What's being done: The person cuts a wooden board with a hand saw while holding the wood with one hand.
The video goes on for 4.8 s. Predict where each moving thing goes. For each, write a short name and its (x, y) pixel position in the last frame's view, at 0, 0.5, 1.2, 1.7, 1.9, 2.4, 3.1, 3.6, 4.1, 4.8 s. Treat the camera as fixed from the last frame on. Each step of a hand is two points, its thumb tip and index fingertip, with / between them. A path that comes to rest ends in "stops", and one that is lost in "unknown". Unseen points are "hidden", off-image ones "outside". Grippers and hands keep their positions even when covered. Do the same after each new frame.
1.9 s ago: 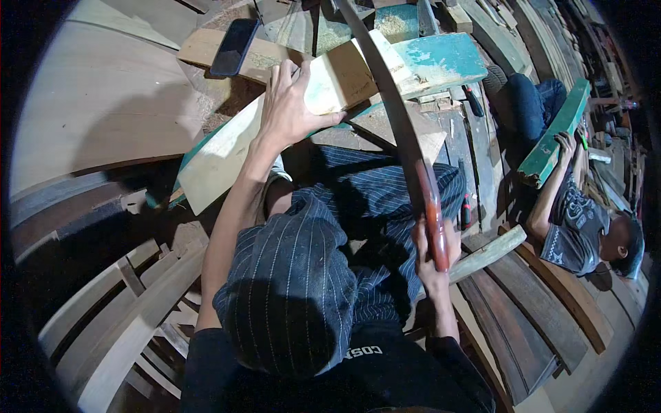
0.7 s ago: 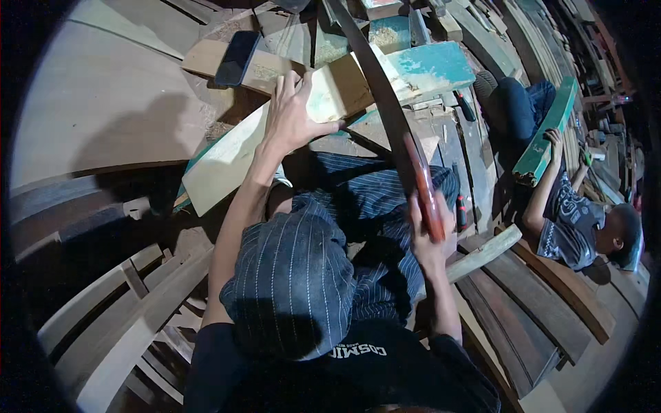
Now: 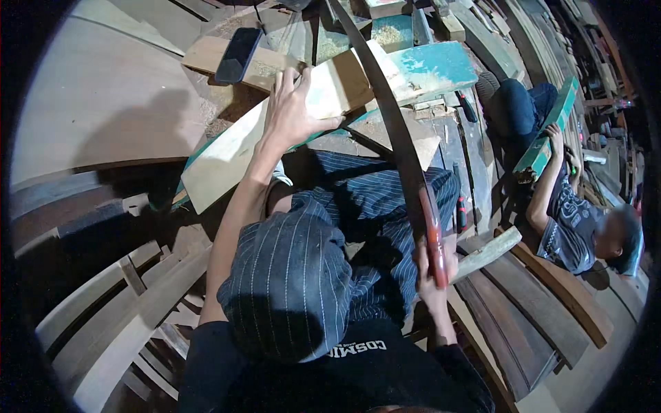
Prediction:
hand saw with red-brown handle: (404, 150) (396, 84) (389, 88) (409, 169) (390, 108) (408, 165) (397, 149) (395, 121) (394, 131) (403, 125)
pale wooden board with green edge: (281, 120) (290, 115) (288, 116) (282, 118) (282, 117) (282, 115) (281, 114) (284, 109) (282, 106) (282, 101)
left hand: (333, 116)/(308, 67) (344, 118)/(321, 66) (341, 123)/(318, 70) (334, 117)/(313, 65) (332, 117)/(313, 64) (335, 116)/(310, 64) (335, 125)/(313, 71) (330, 110)/(309, 59) (332, 112)/(300, 61) (330, 100)/(306, 55)
right hand: (414, 244)/(422, 243) (415, 155)/(420, 158) (399, 162)/(410, 165) (419, 272)/(425, 268) (397, 189)/(407, 189) (421, 271)/(424, 266) (402, 239)/(407, 234) (412, 203)/(417, 204) (410, 217)/(421, 224) (430, 212)/(436, 210)

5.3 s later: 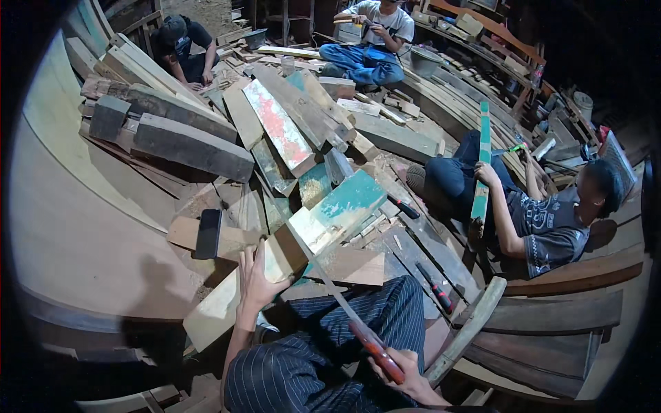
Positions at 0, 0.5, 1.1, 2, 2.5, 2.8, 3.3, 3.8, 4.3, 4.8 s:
hand saw with red-brown handle: (338, 297) (332, 284) (306, 246) (347, 280) (307, 235) (361, 291) (318, 253) (314, 251) (356, 289) (354, 286)
right hand: (370, 360)/(377, 353) (355, 329)/(357, 320) (342, 298)/(346, 294) (388, 343)/(390, 339) (332, 282)/(334, 274) (401, 362)/(402, 354) (348, 306)/(349, 301) (343, 304)/(348, 300) (400, 355)/(401, 351) (399, 359)/(401, 349)

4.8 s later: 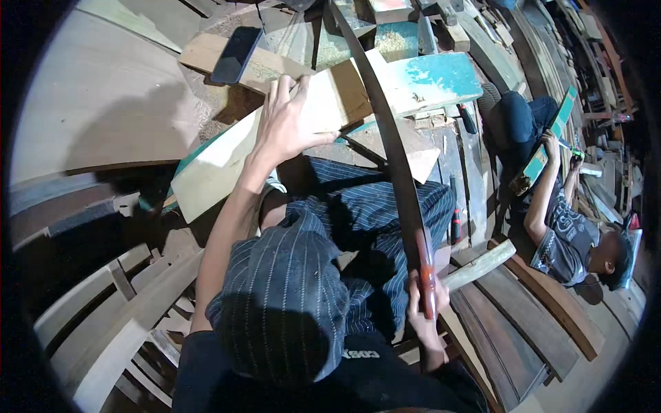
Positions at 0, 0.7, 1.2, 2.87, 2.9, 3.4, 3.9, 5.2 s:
hand saw with red-brown handle: (400, 173) (400, 174) (389, 115) (413, 188) (409, 190) (390, 150) (380, 93) (395, 172)
left hand: (329, 132)/(307, 73) (326, 131)/(306, 72) (327, 128)/(306, 73) (323, 126)/(301, 72) (324, 127)/(302, 74) (317, 121)/(292, 67) (325, 128)/(312, 71) (319, 129)/(297, 74)
right hand: (410, 280)/(418, 271) (409, 279)/(412, 270) (402, 191)/(407, 189) (422, 287)/(426, 276) (427, 296)/(429, 286) (412, 236)/(415, 227) (389, 166)/(393, 156) (411, 267)/(414, 258)

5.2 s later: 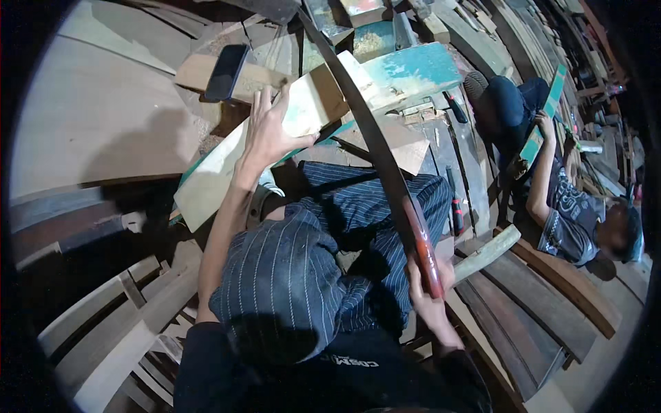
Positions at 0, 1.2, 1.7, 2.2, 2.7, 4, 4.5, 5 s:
hand saw with red-brown handle: (385, 165) (423, 113) (413, 129) (410, 126) (348, 124) (330, 110) (339, 119) (365, 150)
pale wooden board with green edge: (265, 132) (275, 124) (279, 120) (273, 120) (267, 122) (252, 121) (272, 119) (247, 137)
left hand: (311, 132)/(285, 82) (308, 138)/(282, 88) (288, 146)/(276, 96) (283, 137)/(272, 97) (283, 138)/(265, 99) (260, 134)/(251, 107) (283, 133)/(286, 104) (286, 123)/(282, 104)
right hand: (409, 258)/(411, 248) (444, 177)/(431, 191) (418, 184)/(406, 191) (412, 187)/(409, 190) (378, 234)/(384, 230) (350, 222)/(368, 220) (348, 239)/(369, 243) (373, 235)/(387, 235)

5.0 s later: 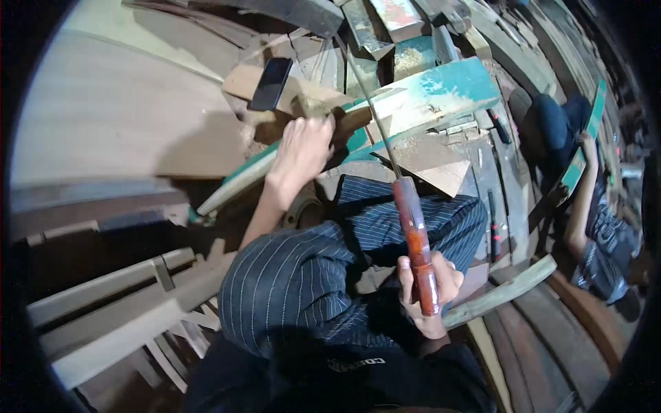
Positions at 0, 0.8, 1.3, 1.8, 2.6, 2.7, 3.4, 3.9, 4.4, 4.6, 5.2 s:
hand saw with red-brown handle: (396, 170) (413, 156) (402, 152) (403, 143) (411, 173) (406, 174) (416, 188) (394, 116) (422, 180) (401, 123) (419, 184)
pale wooden board with green edge: (289, 150) (301, 158) (300, 158) (303, 157) stops
left hand: (326, 139)/(323, 121) (346, 148)/(350, 129) (345, 145)/(356, 120) (349, 142)/(355, 124) (351, 145)/(355, 125) stops
right hand: (397, 254)/(411, 255) (413, 251)/(424, 261) (393, 248)/(407, 256) (423, 229)/(425, 231) (412, 280)/(425, 283) (405, 277)/(419, 279) (408, 294)/(424, 299) (417, 179)/(418, 188) (425, 285)/(433, 280) (419, 201)/(419, 205) (418, 285)/(429, 280)

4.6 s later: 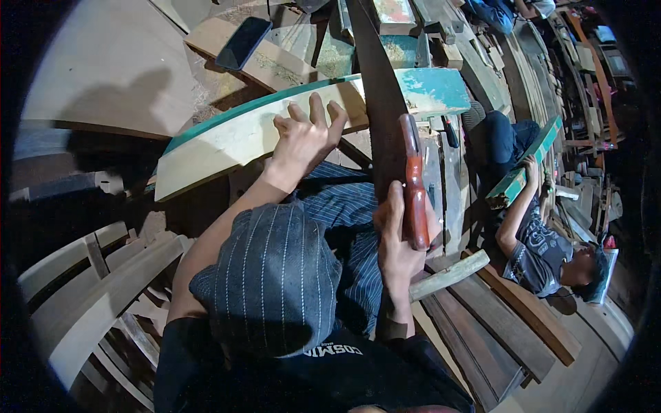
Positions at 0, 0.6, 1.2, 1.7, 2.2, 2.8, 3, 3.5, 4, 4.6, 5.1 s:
hand saw with red-brown handle: (386, 108) (387, 169) (391, 194) (381, 123) (383, 145) (391, 204) (376, 138) (391, 206) (383, 118) (382, 144) (382, 200)
right hand: (392, 186)/(390, 189) (381, 267)/(392, 262) (383, 304)/(394, 290) (385, 205)/(385, 203) (379, 235)/(382, 233) (381, 317)/(388, 310) (371, 225)/(379, 223) (384, 324)/(389, 315) (394, 196)/(392, 200) (370, 231)/(378, 227) (372, 304)/(381, 299)

